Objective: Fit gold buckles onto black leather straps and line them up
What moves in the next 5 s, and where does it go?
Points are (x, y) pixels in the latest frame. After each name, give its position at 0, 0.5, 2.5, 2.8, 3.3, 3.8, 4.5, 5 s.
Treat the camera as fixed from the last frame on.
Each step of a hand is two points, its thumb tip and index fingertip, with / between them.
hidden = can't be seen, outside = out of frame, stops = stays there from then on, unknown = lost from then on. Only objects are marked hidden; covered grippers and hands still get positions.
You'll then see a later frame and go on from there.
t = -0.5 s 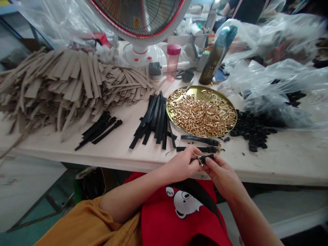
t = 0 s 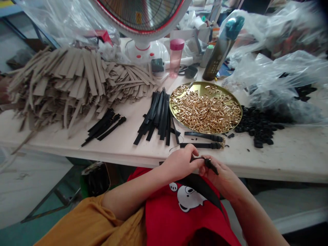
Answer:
black leather strap with gold buckle: (202, 160) (193, 175) (207, 141) (199, 139) stops
black leather strap: hidden hidden hidden hidden (152, 120) (194, 181) (189, 159) (185, 164)
left hand: (203, 161)/(197, 157) (198, 184)/(200, 170) (204, 138)/(197, 134) (165, 124)/(161, 120) (163, 119)/(159, 120) (210, 179)/(218, 181) (204, 148)/(209, 149) (201, 151)/(206, 154)
right hand: (208, 160)/(201, 161) (202, 169)/(209, 170) (220, 138)/(223, 137) (222, 144)/(224, 140) (225, 144)/(227, 139) (220, 151)/(217, 148) (244, 129)/(243, 128) (245, 140)/(243, 141)

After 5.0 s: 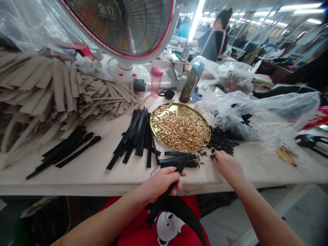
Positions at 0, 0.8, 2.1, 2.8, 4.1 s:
black leather strap: (167, 191) (174, 183) (171, 187) (178, 182) (164, 170)
small black keeper loop: (212, 156) (208, 151) (186, 182) hidden hidden
left hand: (181, 175)/(186, 177) (186, 171)/(189, 173) (182, 185)/(178, 190) (181, 187)/(185, 179) (174, 171)/(173, 174)
right hand: (216, 157)/(215, 158) (210, 152)/(209, 152) (189, 183)/(186, 177) (192, 178)/(190, 173) (177, 178)/(177, 168)

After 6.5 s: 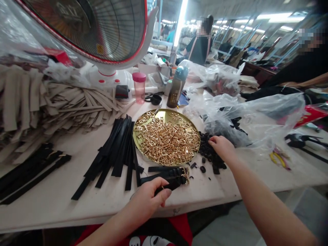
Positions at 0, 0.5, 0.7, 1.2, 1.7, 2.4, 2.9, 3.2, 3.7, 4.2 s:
black leather strap: (155, 193) (154, 194) (152, 194) (152, 193) (152, 197) (155, 202) (154, 213) (165, 210) (153, 215) (157, 218)
small black keeper loop: hidden hidden hidden hidden hidden hidden (236, 156) (193, 204) (167, 209) (166, 215)
left hand: (170, 192)/(169, 193) (168, 193)/(167, 196) (165, 192)/(164, 194) (164, 191)/(163, 192) (164, 196)/(162, 198) (169, 201)/(166, 205) (169, 213)/(167, 214) (175, 220)/(175, 215) (159, 217)/(161, 219) (161, 219)/(167, 212)
right hand: (211, 141)/(210, 141) (208, 142)/(206, 142) (207, 146)/(205, 146) (206, 141)/(206, 142) (204, 139)/(202, 137) (232, 153)/(227, 148) (232, 159)/(231, 158) (196, 205)/(191, 190) (171, 211)/(171, 202) (170, 211)/(167, 197)

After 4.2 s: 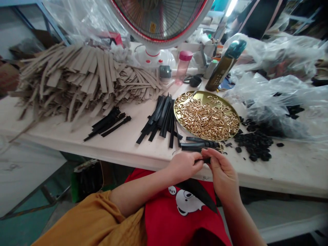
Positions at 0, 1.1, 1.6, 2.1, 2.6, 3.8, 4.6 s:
black leather strap: (198, 162) (197, 167) (194, 174) (196, 171) (196, 173) (200, 186) (201, 175)
gold buckle: hidden (207, 168) (216, 172) (217, 173) (218, 175) (225, 192) (226, 181)
small black keeper loop: (207, 161) hidden (202, 174) (201, 171) (203, 174) (208, 187) (210, 177)
left hand: (203, 162)/(205, 162) (202, 170)/(199, 165) (202, 181)/(202, 173) (198, 173)/(198, 172) (200, 177)/(203, 176) (205, 190)/(200, 198) (210, 182)/(200, 186)
right hand: (212, 158)/(209, 151) (208, 169)/(201, 163) (208, 171)/(210, 172) (204, 169)/(205, 168) (207, 170)/(207, 172) (212, 184)/(211, 185) (215, 175)/(210, 171)

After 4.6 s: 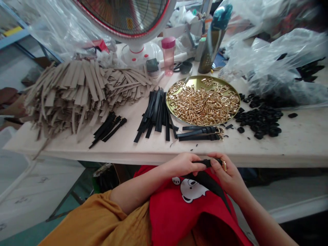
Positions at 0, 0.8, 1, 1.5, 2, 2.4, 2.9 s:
black leather strap: (198, 163) (199, 166) (197, 166) (195, 158) (193, 166) (193, 168) (190, 162)
gold buckle: (224, 165) (227, 166) (227, 164) (230, 168) (225, 170) (227, 177) (223, 169)
small black keeper loop: (208, 163) (210, 164) (212, 164) (210, 161) (208, 168) (207, 170) (204, 164)
left hand: (207, 168)/(199, 173) (208, 162)/(205, 174) (209, 161)/(206, 166) (211, 166)/(211, 176) (206, 166)/(202, 169) (210, 168)/(203, 171) (206, 166)/(201, 166)
right hand: (212, 160)/(208, 157) (214, 161)/(207, 155) (215, 160)/(207, 154) (215, 161)/(208, 155) (213, 166)/(205, 158) (211, 170)/(203, 159) (208, 162)/(203, 155)

